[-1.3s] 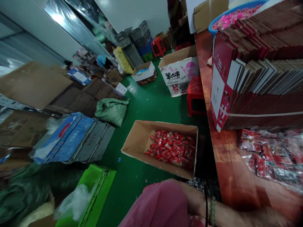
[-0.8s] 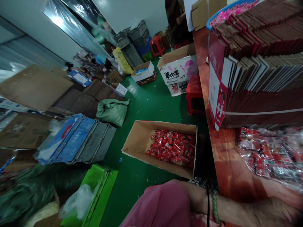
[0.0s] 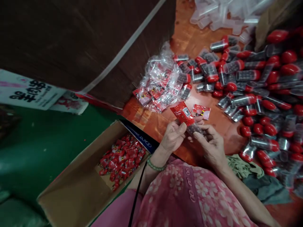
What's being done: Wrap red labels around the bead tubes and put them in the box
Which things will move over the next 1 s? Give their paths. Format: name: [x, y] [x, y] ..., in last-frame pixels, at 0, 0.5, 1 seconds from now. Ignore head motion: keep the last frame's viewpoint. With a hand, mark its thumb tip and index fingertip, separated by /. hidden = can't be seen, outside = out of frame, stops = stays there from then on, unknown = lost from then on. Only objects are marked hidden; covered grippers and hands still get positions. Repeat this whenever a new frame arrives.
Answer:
left hand: [189, 123]/[197, 119] [195, 128]/[196, 124] [191, 118]/[198, 120]

